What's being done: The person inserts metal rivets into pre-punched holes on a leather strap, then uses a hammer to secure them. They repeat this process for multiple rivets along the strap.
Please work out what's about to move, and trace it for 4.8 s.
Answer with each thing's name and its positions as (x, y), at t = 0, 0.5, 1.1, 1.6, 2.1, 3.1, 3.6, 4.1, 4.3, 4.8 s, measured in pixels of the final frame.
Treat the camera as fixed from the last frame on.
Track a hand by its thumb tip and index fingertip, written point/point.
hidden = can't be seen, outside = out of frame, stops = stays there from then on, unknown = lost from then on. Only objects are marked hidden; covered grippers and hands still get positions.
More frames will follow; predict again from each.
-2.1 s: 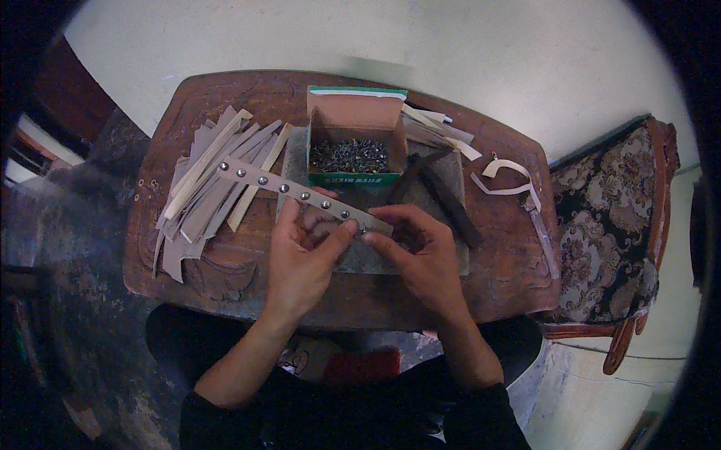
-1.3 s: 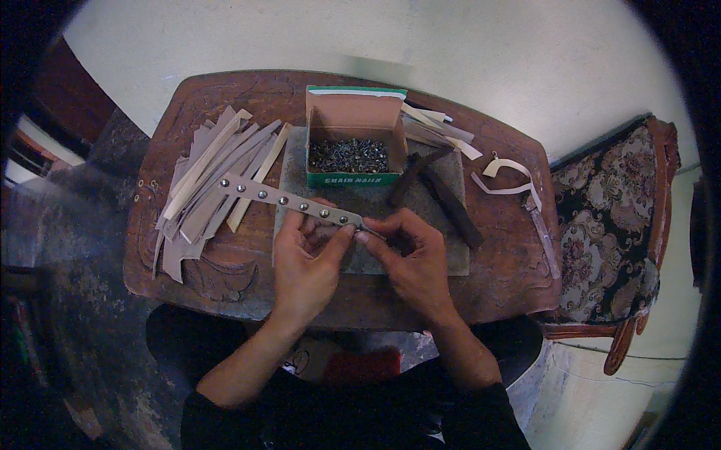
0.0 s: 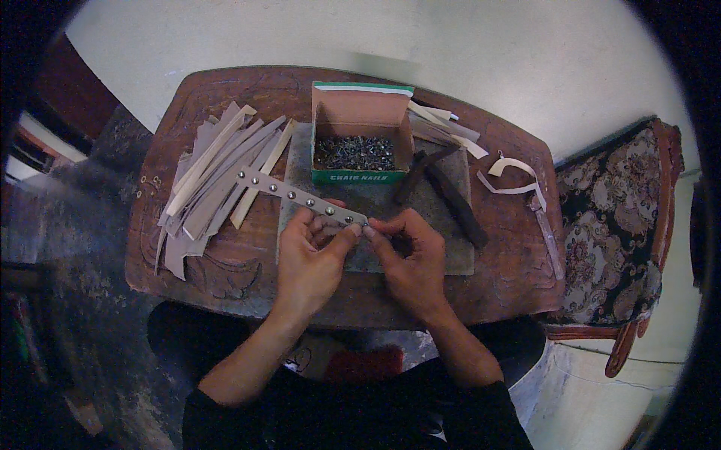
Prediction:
studded leather strap: (306, 201) (316, 190) (311, 187) (296, 177) (269, 163) (263, 146) (289, 153) (302, 166) (297, 168) (291, 175)
metal rivet: (366, 223) (373, 225) (360, 215) (348, 210) (325, 199) (309, 190) (331, 206) (349, 208) stops
left hand: (355, 227)/(341, 208) (362, 227)/(340, 199) (345, 214)/(321, 192) (336, 208)/(309, 182) (324, 200)/(286, 169) (309, 194)/(286, 144) (331, 210)/(309, 156) (351, 217)/(320, 165) (354, 220)/(320, 168) (352, 221)/(316, 179)
right hand: (369, 235)/(375, 228) (378, 233)/(381, 225) (387, 226)/(380, 215) (378, 225)/(372, 211) (364, 209)/(362, 193) (361, 144)/(363, 133) (350, 150)/(356, 140) (392, 235)/(390, 220) (385, 242)/(381, 229) (380, 241)/(377, 229)

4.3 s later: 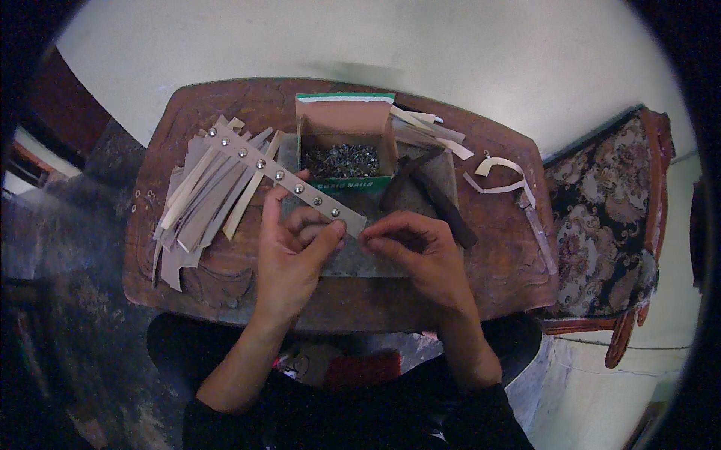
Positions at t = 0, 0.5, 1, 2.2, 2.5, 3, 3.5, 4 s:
studded leather strap: (284, 179) (278, 186) (279, 188) (286, 206) stops
metal rivet: (335, 211) (336, 215) (336, 216) (339, 229) stops
left hand: (341, 227)/(306, 178) (339, 229)/(303, 189) (342, 227)/(305, 191) (342, 236)/(312, 209) (342, 236)/(309, 205) (341, 235)/(310, 205) (341, 236)/(315, 204) (339, 239)/(319, 211)
right hand: (373, 247)/(368, 235) (368, 246)/(364, 235) (366, 241)/(365, 230) (364, 241)/(362, 237) (362, 237)/(359, 226) (358, 241)/(357, 225) (355, 241)/(357, 232) (352, 241)/(355, 237)

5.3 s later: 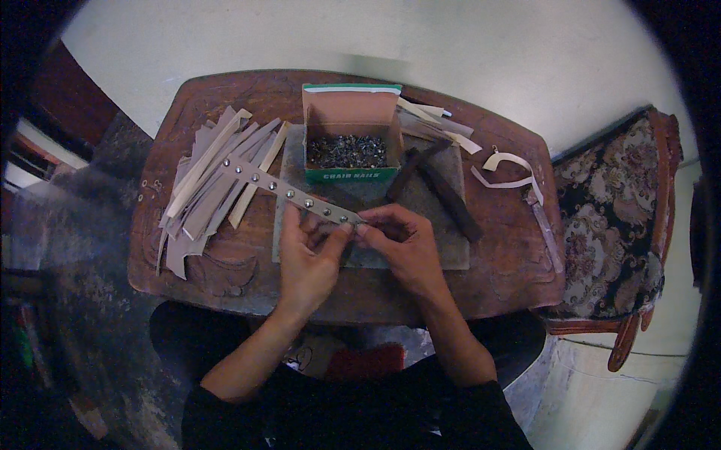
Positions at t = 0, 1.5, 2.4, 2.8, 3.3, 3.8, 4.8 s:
studded leather strap: (291, 195) (294, 192) (306, 191) (307, 192) (321, 192) (296, 183) (300, 183)
metal rivet: (357, 226) (362, 225) (363, 223) (365, 226) (370, 228) stops
left hand: (346, 226)/(323, 198) (349, 229)/(327, 194) (343, 220)/(328, 198) (347, 225)/(329, 197) (350, 224)/(338, 200) (350, 225)/(331, 201) (354, 231)/(329, 198)
right hand: (361, 231)/(361, 221) (365, 233)/(366, 220) (371, 234)/(366, 213) (370, 229)/(369, 218) (379, 227)/(371, 217) (378, 228)/(379, 215) (374, 237)/(376, 228)

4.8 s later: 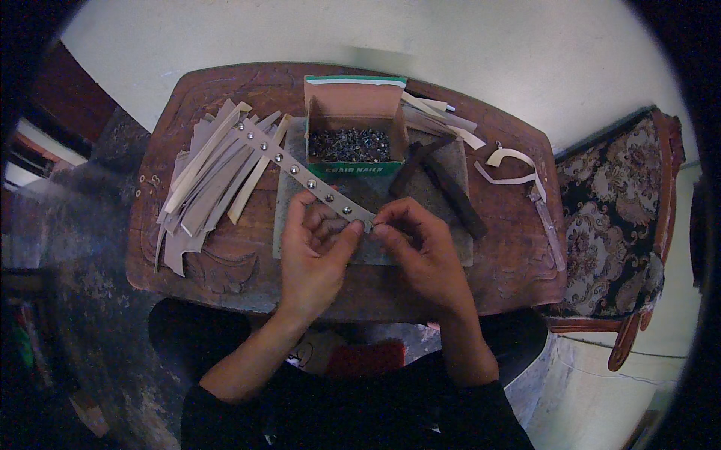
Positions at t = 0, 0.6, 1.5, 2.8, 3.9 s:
studded leather strap: (302, 178) (296, 183) (293, 188) (321, 188) (365, 184)
metal rivet: (347, 209) (346, 210) (352, 217) (367, 216) (422, 194)
metal rivet: (372, 227) (368, 226) (368, 225) (387, 225) (440, 197)
left hand: (357, 227)/(332, 193) (358, 224)/(331, 197) (357, 227)/(333, 206) (347, 213)/(342, 206) (307, 189)/(307, 178)
right hand: (378, 234)/(380, 224) (375, 233)/(377, 223) (373, 230)/(379, 223) (386, 229)/(389, 221) (432, 199)/(434, 189)

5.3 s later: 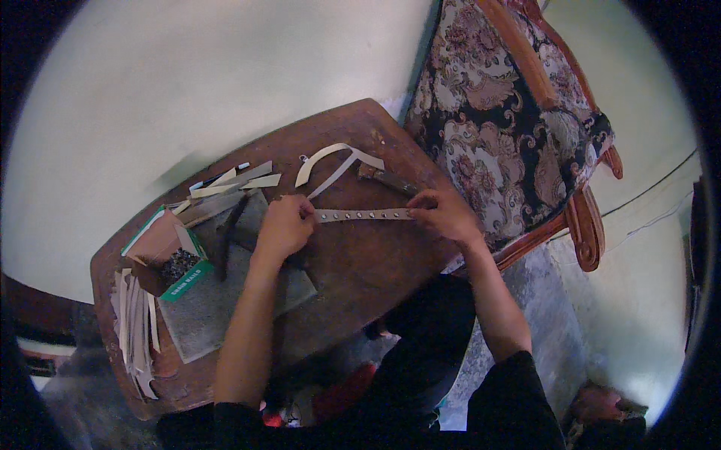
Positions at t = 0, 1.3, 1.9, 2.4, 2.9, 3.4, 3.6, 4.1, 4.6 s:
studded leather strap: (360, 214) (360, 207) (360, 207) (368, 204) (364, 177) (356, 171) (354, 160) (349, 155) (333, 163)
curved cream strap with buckle: (331, 148) (346, 142) (350, 124) stops
flat metal knife: (397, 182) (397, 182) (397, 182) (395, 143) (398, 137) (398, 133) (352, 191) stops
left hand: (314, 219)/(309, 210) (321, 176)/(322, 175) (328, 146)/(324, 140) (347, 204)/(348, 196) (342, 179)/(342, 175) (338, 175)/(337, 172) (333, 161)/(333, 158) (298, 187)/(297, 180) (146, 323)/(144, 316)
right hand: (411, 212)/(411, 207) (375, 159)/(380, 147) (384, 161)/(390, 150) (394, 159)/(406, 150) (391, 154)/(405, 147) (392, 152)/(399, 144) (383, 159)/(386, 150) (376, 158)/(381, 147) (241, 272)/(234, 257)

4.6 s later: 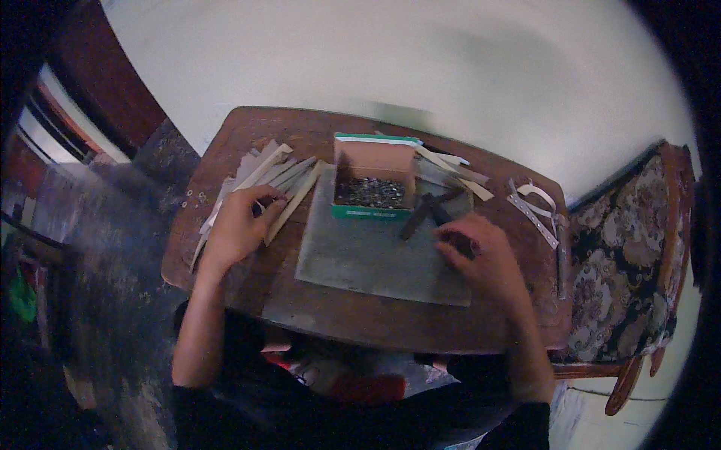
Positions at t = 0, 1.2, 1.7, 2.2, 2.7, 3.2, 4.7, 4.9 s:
plain grey leather strip: hidden hidden (278, 226) (284, 221) (302, 212) (375, 250) stops
left hand: (288, 213)/(286, 205) (300, 209)/(300, 192) (257, 228)/(253, 219) (254, 228)/(251, 219) (263, 207)/(269, 210) (339, 250)/(338, 238) (338, 258)/(341, 234) (339, 254)/(343, 236)
right hand: (443, 251)/(446, 234) (334, 260)/(336, 247) (294, 197)/(294, 187) (310, 188)/(303, 181) (350, 211)/(349, 201) (420, 257)/(421, 245) (364, 195)/(368, 187) (362, 197)/(367, 187)

